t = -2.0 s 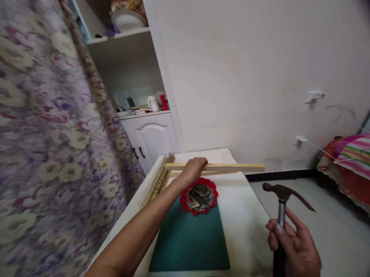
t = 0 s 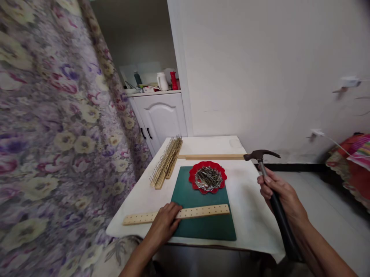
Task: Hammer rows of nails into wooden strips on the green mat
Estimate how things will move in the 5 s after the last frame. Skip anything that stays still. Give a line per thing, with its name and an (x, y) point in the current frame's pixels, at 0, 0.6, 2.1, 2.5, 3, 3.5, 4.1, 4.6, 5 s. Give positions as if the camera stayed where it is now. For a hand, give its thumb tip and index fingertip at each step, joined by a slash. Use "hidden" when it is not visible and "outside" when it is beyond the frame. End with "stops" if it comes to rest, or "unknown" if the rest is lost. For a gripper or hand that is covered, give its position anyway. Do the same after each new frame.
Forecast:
claw hammer: (272, 192) (262, 194) (261, 198) (259, 200) (274, 208) (271, 217) (261, 219) (254, 222) (251, 221)
metal nail: hidden hidden hidden hidden (224, 195) (226, 199) (227, 201) (227, 203) (228, 204)
left hand: (180, 219)/(184, 211) (210, 183)/(215, 184) (212, 184)/(217, 184) (216, 183)/(218, 186) (226, 196)/(226, 195) (228, 201)/(227, 201) (227, 202)/(228, 203) stops
right hand: (265, 180)/(261, 170) (258, 182)/(251, 173) (257, 189)/(248, 178) (254, 189)/(246, 179) (266, 193)/(257, 188) (262, 201)/(254, 201) (253, 206)/(244, 205) (246, 212)/(238, 211) (243, 211)/(236, 211)

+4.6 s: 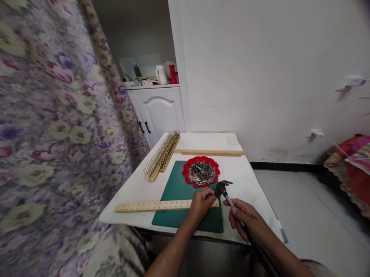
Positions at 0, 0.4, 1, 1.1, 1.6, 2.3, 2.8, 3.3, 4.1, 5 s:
claw hammer: (238, 215) (236, 215) (236, 216) (235, 216) (238, 206) (239, 207) (239, 209) (238, 210) (241, 211) (239, 219)
metal nail: hidden hidden hidden hidden hidden hidden (226, 205) (215, 200) (218, 201) (217, 203)
left hand: (216, 198)/(216, 199) (216, 197)/(215, 200) (215, 198)/(215, 200) (215, 198)/(215, 200) (200, 183)/(202, 184) (201, 180)/(202, 182) (225, 208)/(224, 208) (214, 201)/(214, 202) (215, 201)/(217, 205) (215, 202)/(216, 207)
right hand: (231, 206)/(224, 205) (228, 205)/(222, 205) (228, 206)/(223, 207) (228, 206)/(223, 206) (233, 196)/(228, 195) (230, 197)/(227, 193) (230, 198)/(228, 193) (229, 199)/(226, 195) (234, 201)/(230, 199) (232, 212)/(226, 212)

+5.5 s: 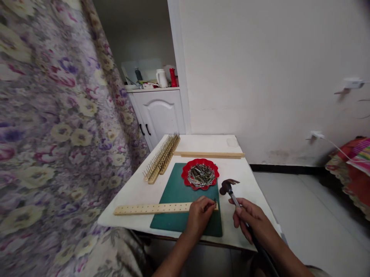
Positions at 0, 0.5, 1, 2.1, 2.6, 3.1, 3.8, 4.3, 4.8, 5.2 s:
claw hammer: (242, 214) (239, 211) (239, 211) (238, 212) (236, 216) (228, 221) (236, 209) (235, 209) (236, 210) (236, 213)
left hand: (213, 206)/(216, 210) (202, 180)/(206, 181) (203, 180)/(203, 182) (208, 200)/(210, 202) (209, 201)/(210, 204) (208, 201)/(210, 205) (203, 197)/(206, 199) (200, 185)/(202, 186) (198, 180)/(200, 181) (201, 195)/(200, 196)
right hand: (235, 206)/(229, 202) (232, 201)/(228, 199) (232, 200)/(227, 199) (232, 202)/(227, 200) (228, 205)/(223, 205) (220, 212)/(214, 210) (230, 200)/(225, 197) (229, 200)/(224, 198) (229, 201)/(224, 199) (230, 203)/(226, 201)

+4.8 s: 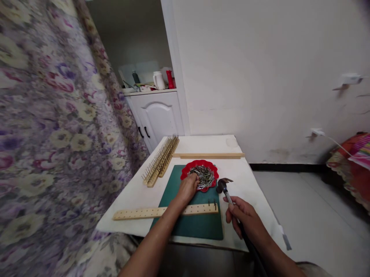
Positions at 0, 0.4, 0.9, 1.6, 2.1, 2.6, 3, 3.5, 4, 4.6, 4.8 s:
claw hammer: (235, 212) (236, 216) (238, 216) (231, 226) (230, 225) (234, 220) (239, 213) (239, 207) (239, 207) (236, 209) (237, 209)
metal nail: hidden (199, 199) (210, 207) (210, 208) (210, 209) (216, 201) stops
left hand: (197, 182)/(200, 183) (200, 197)/(200, 198) (208, 207)/(209, 208) (209, 208)/(211, 210) (208, 208)/(210, 212) (206, 209)/(208, 209) (195, 214)/(197, 207) (201, 201)/(201, 198) (205, 181)/(205, 181) (202, 186)/(203, 187) (205, 194)/(204, 195)
right hand: (228, 203)/(224, 201) (229, 205)/(225, 203) (231, 206)/(227, 204) (224, 220)/(218, 220) (223, 220)/(217, 218) (227, 212)/(222, 210) (233, 203)/(228, 201) (234, 199)/(230, 198) (235, 199)/(229, 198) (231, 199)/(226, 198) (231, 200)/(226, 198)

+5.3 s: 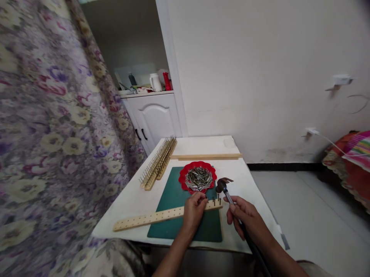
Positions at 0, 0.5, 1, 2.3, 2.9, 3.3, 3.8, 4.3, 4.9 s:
claw hammer: (236, 212) (230, 215) (223, 218) (231, 210) (230, 211) (231, 212) (232, 213) stops
left hand: (206, 199)/(207, 202) (207, 201)/(208, 203) (206, 201)/(208, 205) (197, 181)/(198, 184) (194, 185)/(195, 186) (194, 185)/(198, 185) (199, 182)/(200, 183) (217, 211)/(223, 214) (218, 212)/(217, 212)
right hand: (230, 203)/(224, 202) (224, 205)/(218, 204) (215, 209)/(211, 208) (224, 201)/(219, 200) (223, 202)/(220, 202) (224, 202)/(219, 201) (224, 203)/(221, 200) (223, 204)/(223, 198) (223, 206)/(221, 198)

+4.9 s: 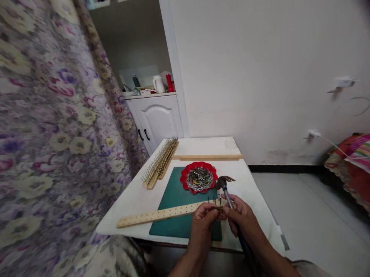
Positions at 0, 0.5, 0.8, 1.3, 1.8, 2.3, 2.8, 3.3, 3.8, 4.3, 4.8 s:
claw hammer: (234, 212) (236, 211) (236, 212) (235, 213) (228, 220) (227, 220) (237, 208) (237, 206) (236, 204) stops
metal nail: (218, 208) (207, 204) (209, 204) (210, 203) (210, 205) (210, 205) (211, 200) stops
left hand: (218, 211)/(217, 210) (207, 205)/(207, 208) (208, 204)/(208, 207) (208, 204)/(209, 207) (207, 205)/(209, 208) (208, 205)/(209, 209) (200, 211)/(200, 205) (195, 210)/(197, 204) (200, 178)/(205, 177) (204, 172)/(204, 174) (205, 170)/(204, 170)
right hand: (223, 205)/(222, 197) (227, 203)/(225, 197) (227, 204)/(224, 198) (227, 204)/(224, 200) (220, 214)/(215, 211) (219, 215)/(214, 211) (231, 200)/(227, 197) (231, 198)/(227, 195) (229, 197)/(225, 194) stops

